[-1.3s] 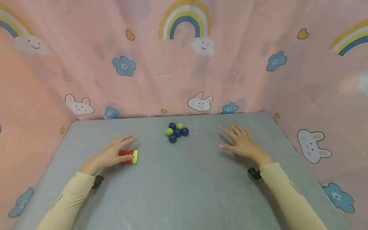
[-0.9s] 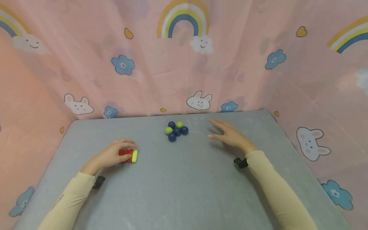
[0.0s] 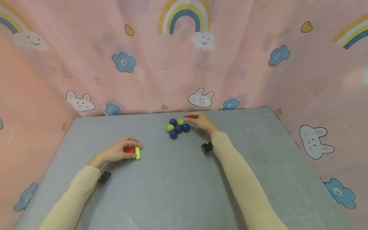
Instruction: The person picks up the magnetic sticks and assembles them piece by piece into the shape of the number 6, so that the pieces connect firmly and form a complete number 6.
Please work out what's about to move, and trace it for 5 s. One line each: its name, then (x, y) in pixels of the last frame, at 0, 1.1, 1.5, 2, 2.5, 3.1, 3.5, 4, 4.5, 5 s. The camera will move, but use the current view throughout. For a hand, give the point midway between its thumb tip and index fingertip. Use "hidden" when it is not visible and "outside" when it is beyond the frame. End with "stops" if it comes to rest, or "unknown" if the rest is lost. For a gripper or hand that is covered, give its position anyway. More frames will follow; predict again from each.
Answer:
lime green magnetic stick: (138, 153) (139, 153) (141, 152) (148, 145) (158, 144) (170, 143) (177, 147) (182, 147) (184, 148) (185, 149)
green magnetic ball: (181, 122) (180, 122) (184, 119) (191, 119) (197, 127) (202, 135) (200, 139) (198, 144) (195, 147) (194, 147)
left hand: (145, 152) (147, 151) (147, 151) (155, 144) (164, 144) (174, 144) (180, 147) (186, 148) stops
right hand: (190, 118) (185, 119) (189, 116) (197, 116) (203, 123) (207, 132) (206, 137) (202, 141) (199, 144) (198, 145)

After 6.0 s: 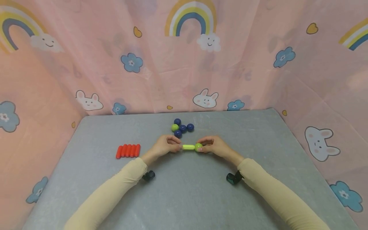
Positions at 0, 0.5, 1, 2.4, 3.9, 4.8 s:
green magnetic ball: (175, 128) (175, 128) (175, 127) (171, 127) (178, 149) (177, 150)
left hand: (187, 145) (178, 129) (180, 126) (176, 127) (182, 148) (182, 149)

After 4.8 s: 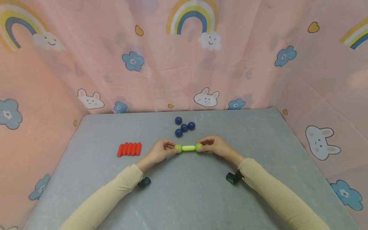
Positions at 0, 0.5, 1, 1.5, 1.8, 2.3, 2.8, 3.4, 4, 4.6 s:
left hand: (182, 148) (182, 149) (182, 149) (182, 149) (182, 149) (177, 148) (154, 137) (144, 143) (146, 146) (153, 141)

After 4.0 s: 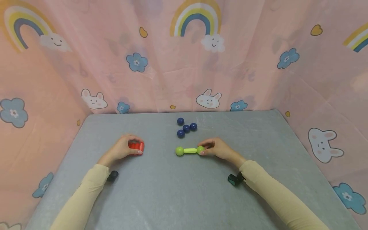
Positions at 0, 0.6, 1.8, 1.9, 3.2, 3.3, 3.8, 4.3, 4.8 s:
red magnetic stick: (141, 148) (147, 145) (178, 164) (179, 163) stops
left hand: (148, 146) (155, 141) (183, 155) (183, 155) (184, 151) stops
right hand: (203, 150) (204, 149) (203, 150) (204, 149) (203, 149) (203, 149) (205, 147) (202, 153) (197, 160)

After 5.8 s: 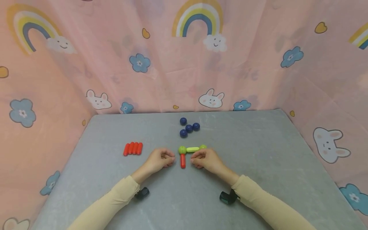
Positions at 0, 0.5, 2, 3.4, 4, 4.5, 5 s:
dark blue magnetic ball: (183, 134) (183, 134) (183, 133) (171, 152) (175, 166) (177, 168) (183, 166)
left hand: (180, 158) (178, 162) (187, 132) (176, 152) (180, 166) (184, 168) (187, 166)
right hand: (196, 159) (191, 160) (189, 162) (188, 162) (187, 160) (188, 158) (189, 156)

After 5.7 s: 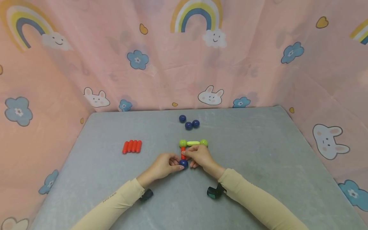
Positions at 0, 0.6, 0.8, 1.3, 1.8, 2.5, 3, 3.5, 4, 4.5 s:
red magnetic stick: (139, 146) (139, 146) (139, 146) (139, 146) (139, 146) (138, 147) (139, 147) (140, 147) (141, 147) (148, 147)
left hand: (187, 164) (187, 165) (186, 166) (167, 154) (145, 138) (146, 143) (146, 143) (149, 143) (151, 144) (157, 143)
right hand: (188, 154) (190, 155) (192, 156) (192, 159) (190, 162) stops

